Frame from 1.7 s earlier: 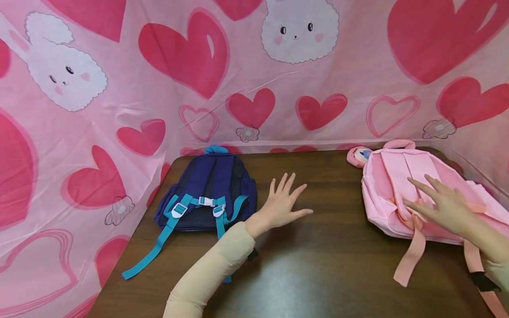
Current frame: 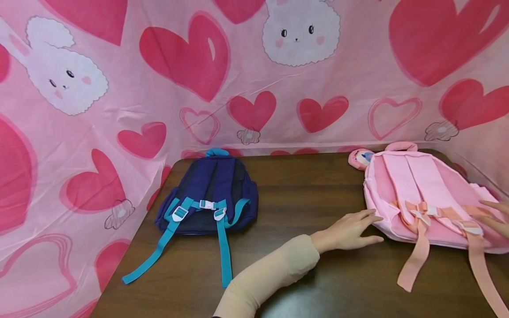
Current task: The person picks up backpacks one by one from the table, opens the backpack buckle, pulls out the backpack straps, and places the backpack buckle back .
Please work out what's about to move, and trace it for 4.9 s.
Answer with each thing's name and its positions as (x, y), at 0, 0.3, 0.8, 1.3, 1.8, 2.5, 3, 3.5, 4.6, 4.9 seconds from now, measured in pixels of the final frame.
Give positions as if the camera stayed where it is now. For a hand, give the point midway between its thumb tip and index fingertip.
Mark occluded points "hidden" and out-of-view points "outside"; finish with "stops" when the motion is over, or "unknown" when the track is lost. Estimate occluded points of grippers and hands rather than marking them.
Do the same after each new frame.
pink backpack: (425, 197) (425, 197) (423, 197) (410, 199) (393, 199) (368, 199) (353, 198) (340, 198) (311, 197) (308, 197)
white pronged buckle clip: (429, 211) (429, 211) (428, 211) (415, 212) (396, 213) (371, 213) (351, 211) (337, 210) (306, 210) (303, 210)
left hand: (386, 232) (388, 235) (389, 237) (379, 241) (360, 240) (337, 238) (318, 235) (303, 235) (272, 235) (268, 235)
right hand: (488, 227) (490, 231) (490, 230) (465, 221) (445, 224) (422, 220) (402, 220) (387, 219) (356, 219) (351, 218)

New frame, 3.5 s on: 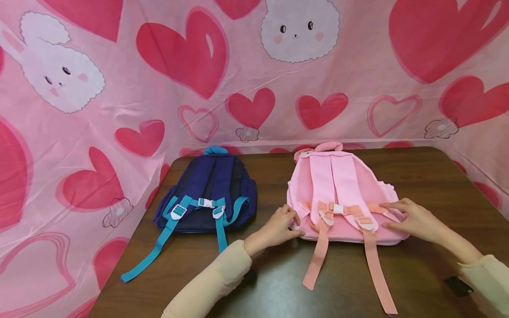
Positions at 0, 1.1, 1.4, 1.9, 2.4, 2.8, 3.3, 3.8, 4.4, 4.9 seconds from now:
pink backpack: (339, 196) (310, 195) stops
white pronged buckle clip: (336, 208) (305, 208) (302, 208) stops
left hand: (301, 233) (271, 233) (267, 233) (273, 217) (292, 207) (299, 206) stops
right hand: (386, 217) (355, 217) (350, 216) (346, 209) (321, 210) (312, 209) stops

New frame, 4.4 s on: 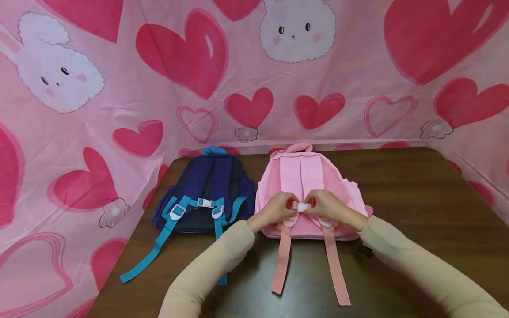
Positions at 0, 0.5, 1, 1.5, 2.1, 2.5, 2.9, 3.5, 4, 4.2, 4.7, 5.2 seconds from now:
white pronged buckle clip: (299, 207) (300, 205) (300, 202) (299, 200) (299, 200) (299, 199) (296, 195) stops
left hand: (299, 209) (300, 207) (298, 204) (298, 203) (299, 205) (297, 201) (294, 198) (291, 194) stops
right hand: (305, 210) (307, 209) (305, 206) (304, 205) (306, 205) (311, 205) (316, 207) (317, 212) (317, 213) (318, 213) (315, 203) (307, 196)

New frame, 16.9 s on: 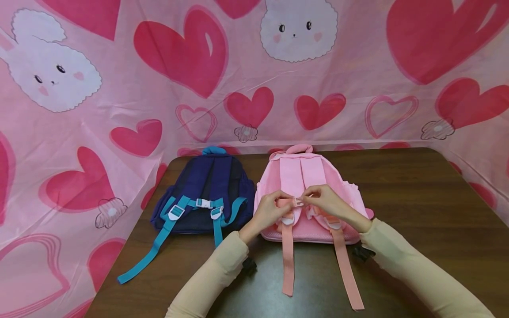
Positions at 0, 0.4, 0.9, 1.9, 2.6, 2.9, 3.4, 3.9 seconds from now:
left hand: (295, 203) (294, 204) (294, 205) (289, 206) (291, 211) (291, 213) (295, 215) (297, 219)

